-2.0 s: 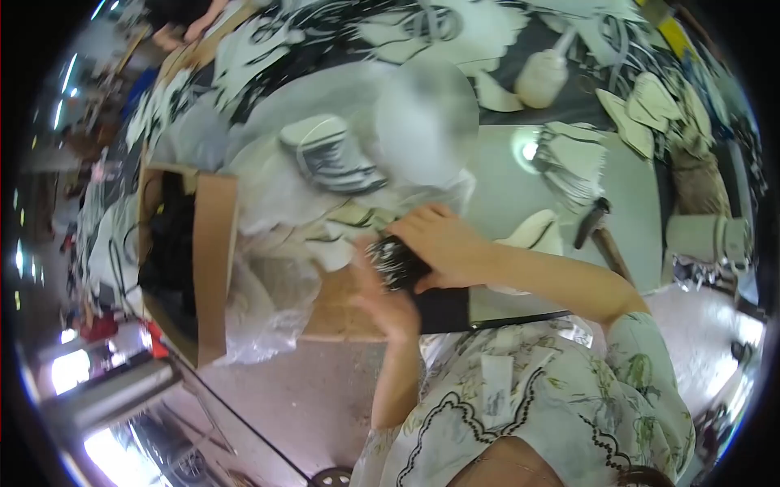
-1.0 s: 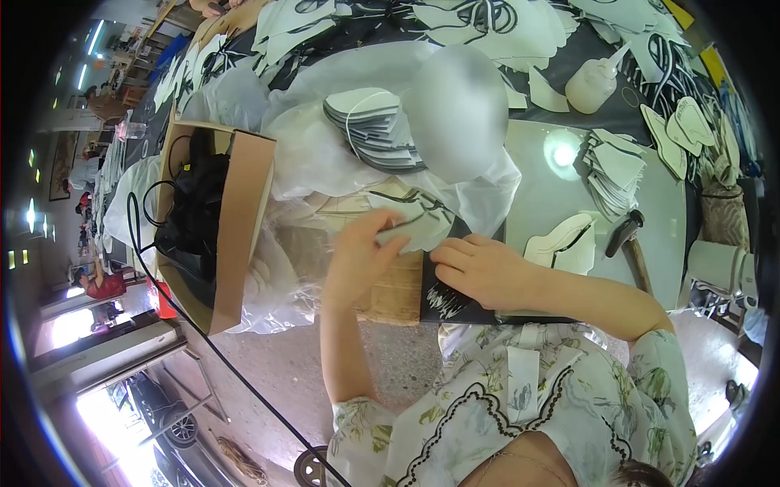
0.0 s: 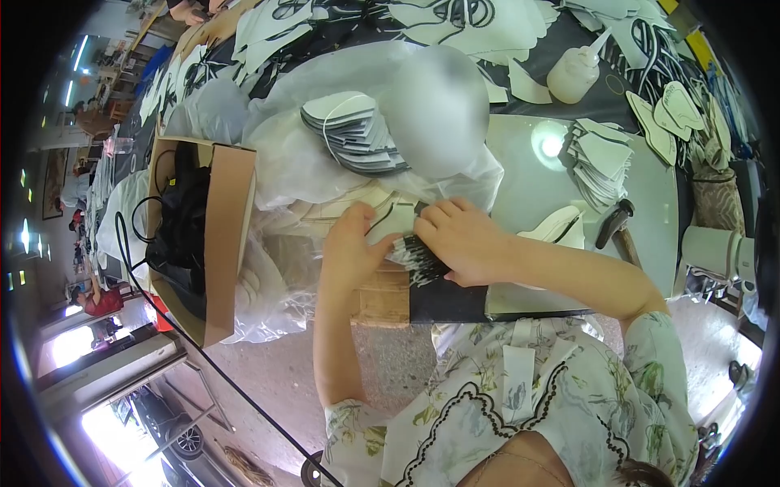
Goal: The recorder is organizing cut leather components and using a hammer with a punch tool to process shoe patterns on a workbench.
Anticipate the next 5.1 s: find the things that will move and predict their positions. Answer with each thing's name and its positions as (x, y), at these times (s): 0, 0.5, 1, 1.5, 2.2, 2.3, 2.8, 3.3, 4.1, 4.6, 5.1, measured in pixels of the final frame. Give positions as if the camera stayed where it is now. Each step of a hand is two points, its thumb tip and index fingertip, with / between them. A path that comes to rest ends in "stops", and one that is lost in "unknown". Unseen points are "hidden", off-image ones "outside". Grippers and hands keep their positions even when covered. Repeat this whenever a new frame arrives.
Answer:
stack of black-and-white leather pieces: (427, 256) (459, 295) (460, 295) (450, 291) (445, 286) (438, 280) (432, 284) (451, 277) (452, 277) (480, 247) (478, 204)
small bunch of black-edged leather pieces: (395, 222) (429, 248) (437, 246) hidden hidden hidden hidden hidden (408, 226) (432, 251) (423, 208)
left hand: (390, 233)/(373, 212) (421, 255)/(411, 225) (438, 276)/(422, 219) (382, 289)/(414, 246) (421, 258)/(414, 232) (412, 254)/(405, 233) (400, 269)/(398, 243) (407, 267)/(382, 226) (402, 242)/(393, 231) (410, 255)/(428, 249) (417, 235)/(410, 205)
right hand: (450, 261)/(427, 231) (467, 283)/(452, 274) (477, 292)/(435, 261) (478, 299)/(436, 261) (468, 282)/(435, 255) (468, 283)/(428, 245) (464, 292)/(412, 240) (469, 270)/(420, 225) (472, 269)/(434, 254) (504, 285)/(437, 236) (484, 236)/(454, 197)

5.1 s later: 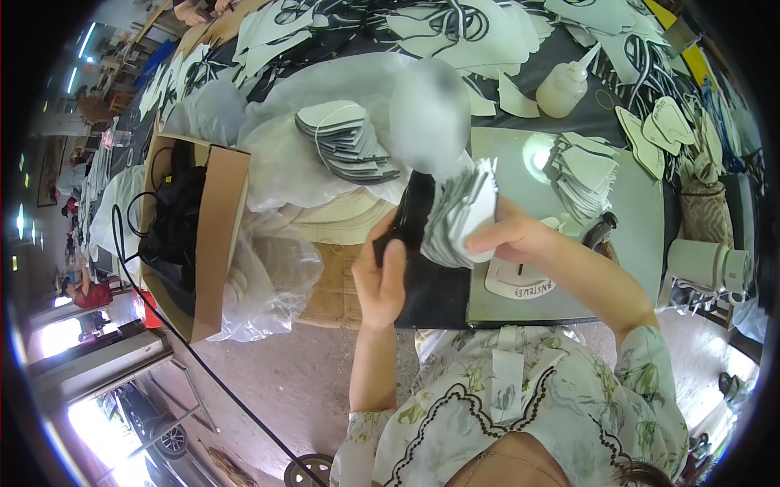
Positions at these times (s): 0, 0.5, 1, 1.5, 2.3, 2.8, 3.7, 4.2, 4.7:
stack of black-and-white leather pieces: (461, 214) (422, 269) (410, 269) (423, 281) (410, 271) (450, 209) (514, 199) (524, 177) (537, 189)
thin rubber band: (333, 248) (333, 248) (333, 248) (333, 248) (334, 245) (334, 244) (327, 236) (406, 175) (402, 189)
left hand: (401, 243)/(395, 213) (401, 253)/(410, 237) (345, 285)/(361, 234) (406, 244)/(394, 225) (399, 281)/(389, 230) (346, 247)/(340, 242) (336, 237)/(335, 230) (410, 175)/(410, 171) (370, 184)/(380, 180)
right hand: (465, 245)/(438, 207) (444, 283)/(411, 237) (437, 286)/(397, 227) (449, 294)/(422, 267) (433, 291)/(398, 230) (447, 201)/(431, 198) (538, 178)/(490, 182) (548, 165)/(494, 152) (566, 171)/(513, 163)

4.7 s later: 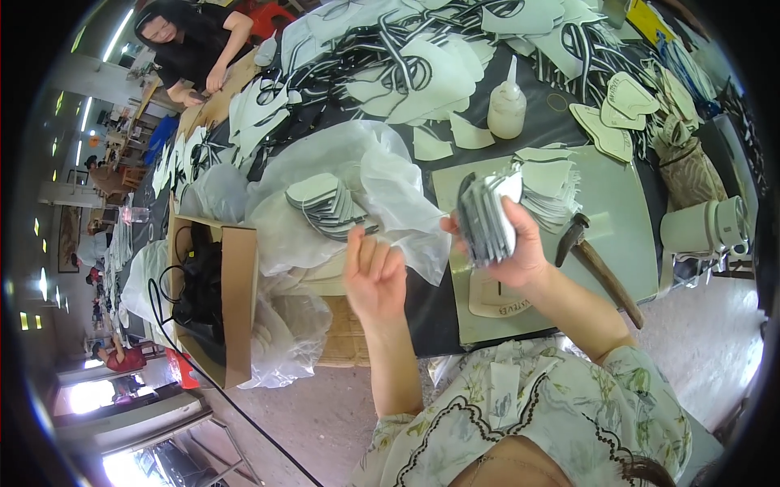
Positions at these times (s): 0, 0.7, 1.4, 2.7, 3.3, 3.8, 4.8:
stack of black-and-white leather pieces: (489, 215) (448, 264) (437, 217) (404, 218) (456, 159) (384, 150) (452, 102)
banded bundle of leather pieces: (328, 206) (328, 206) (328, 206) (341, 195) (316, 239) (320, 298) (414, 225)
translucent white plastic bag: (368, 185) (368, 185) (368, 185) (368, 185) (353, 193) (310, 233) (300, 215)
thin rubber band: (369, 243) (447, 250) (435, 220) hidden hidden hidden hidden
left hand: (347, 243)/(354, 238) (483, 281)/(427, 254) (355, 290)/(382, 239) (345, 184)/(309, 177) (287, 263)/(299, 236) (291, 314)/(307, 282) (336, 226)/(341, 172)
right hand: (510, 192)/(464, 198) (453, 269)/(464, 239) (431, 256)/(429, 204) (399, 241)/(406, 201) (459, 187)/(452, 157) (383, 163)/(377, 146) (415, 23)/(332, 47)

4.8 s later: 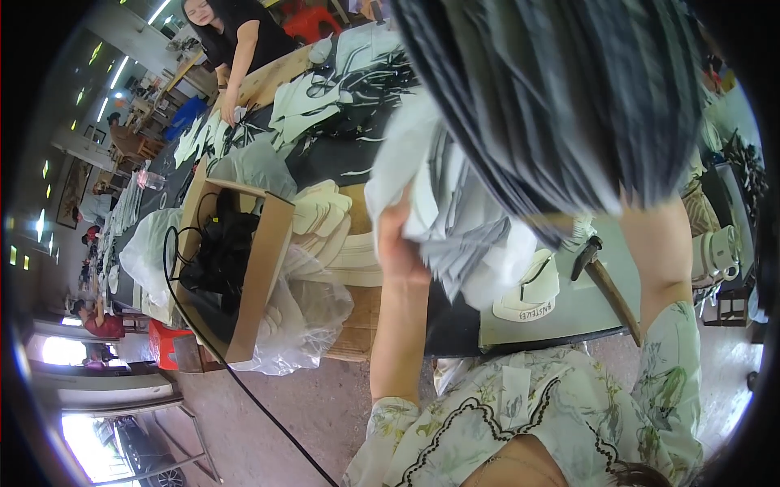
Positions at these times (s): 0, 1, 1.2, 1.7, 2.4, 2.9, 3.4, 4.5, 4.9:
stack of black-and-white leather pieces: (555, 103) (668, 143) (646, 130) (382, 238) hidden hidden hidden hidden hidden
translucent white plastic bag: (402, 164) (497, 186) (475, 180) (419, 154) (460, 173) (455, 158) (435, 156) (441, 188) (454, 152)
thin rubber band: hidden (667, 187) (617, 155) hidden hidden hidden hidden hidden hidden
left hand: (399, 201)/(403, 158) (452, 182)/(447, 161) (444, 191)/(439, 170) (408, 188)/(401, 171) (438, 168)/(427, 159) (421, 166)/(423, 156) (409, 158)/(403, 140) (420, 168)/(402, 134) (464, 159)/(444, 131)
right hand: (547, 46)/(472, 40) (706, 170)/(645, 121) (667, 157)/(635, 119) (404, 237)/(387, 222) (547, 171)/(536, 163) (465, 186)/(445, 159) (426, 136)/(417, 130) (366, 103)/(359, 88) (454, 150)/(452, 122)

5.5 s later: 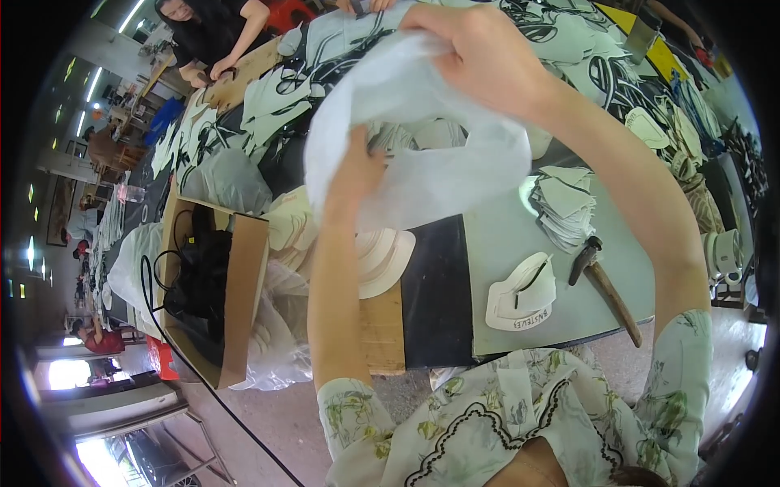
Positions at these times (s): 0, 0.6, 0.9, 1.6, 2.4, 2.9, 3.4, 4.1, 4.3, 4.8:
translucent white plastic bag: (414, 128) (396, 176) (383, 197) (383, 152) (341, 195) (331, 165) (331, 252) (388, 230) stops
white leather piece with black edge: (534, 289) (534, 289) (534, 289) (534, 289) (534, 289) (534, 289) (534, 289) (536, 284) (541, 278) (477, 220)
left hand: (381, 149)/(361, 120) (371, 150)/(339, 130) (365, 164)/(331, 144) (342, 173)/(304, 154) (281, 279)/(251, 264) (234, 187)/(237, 186) (319, 346)/(294, 339) (536, 299)/(538, 263) (529, 295)/(539, 264) (477, 233)/(477, 230)
right hand: (436, 50)/(409, 31) (413, 139)/(401, 123) (404, 136)/(354, 117) (417, 221)/(401, 201) (579, 269)/(578, 235) (557, 307)/(552, 286) (551, 297)/(548, 282) (543, 325)/(545, 310) (546, 321)/(546, 305) (542, 318)/(540, 297)

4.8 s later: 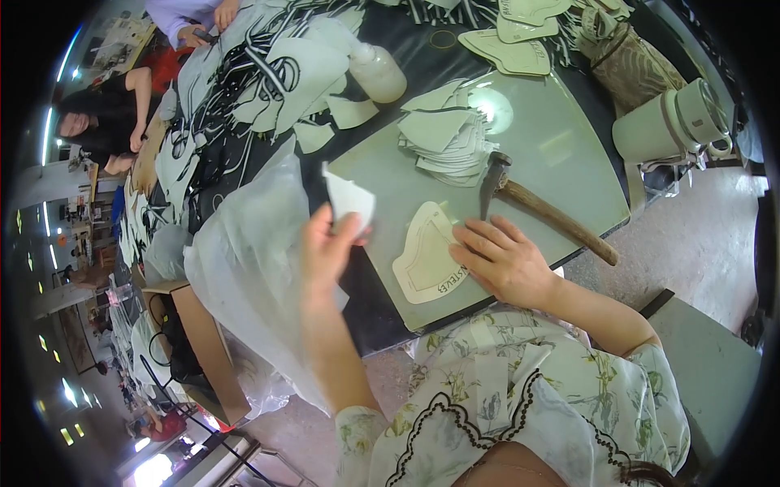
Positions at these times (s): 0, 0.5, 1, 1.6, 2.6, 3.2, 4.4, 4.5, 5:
white leather piece with black edge: (349, 201) (330, 219) (325, 232) stops
white leather piece with black edge: (435, 128) (435, 128) (433, 128) (437, 257) stops
left hand: (357, 213)/(362, 207) (331, 246)/(316, 241) (418, 141)/(407, 127) (433, 272)/(422, 261) (437, 270)/(426, 261) (423, 272)/(406, 261) (420, 274)/(409, 264) (419, 275)/(409, 264) (425, 271)/(419, 264)
right hand: (475, 269)/(458, 249) (483, 265)/(468, 247) (518, 226)/(513, 209) (486, 271)/(472, 256) (487, 271)/(462, 261) (482, 276)/(460, 266) (462, 292)/(431, 289) (463, 290)/(433, 288) (479, 277)/(451, 253)

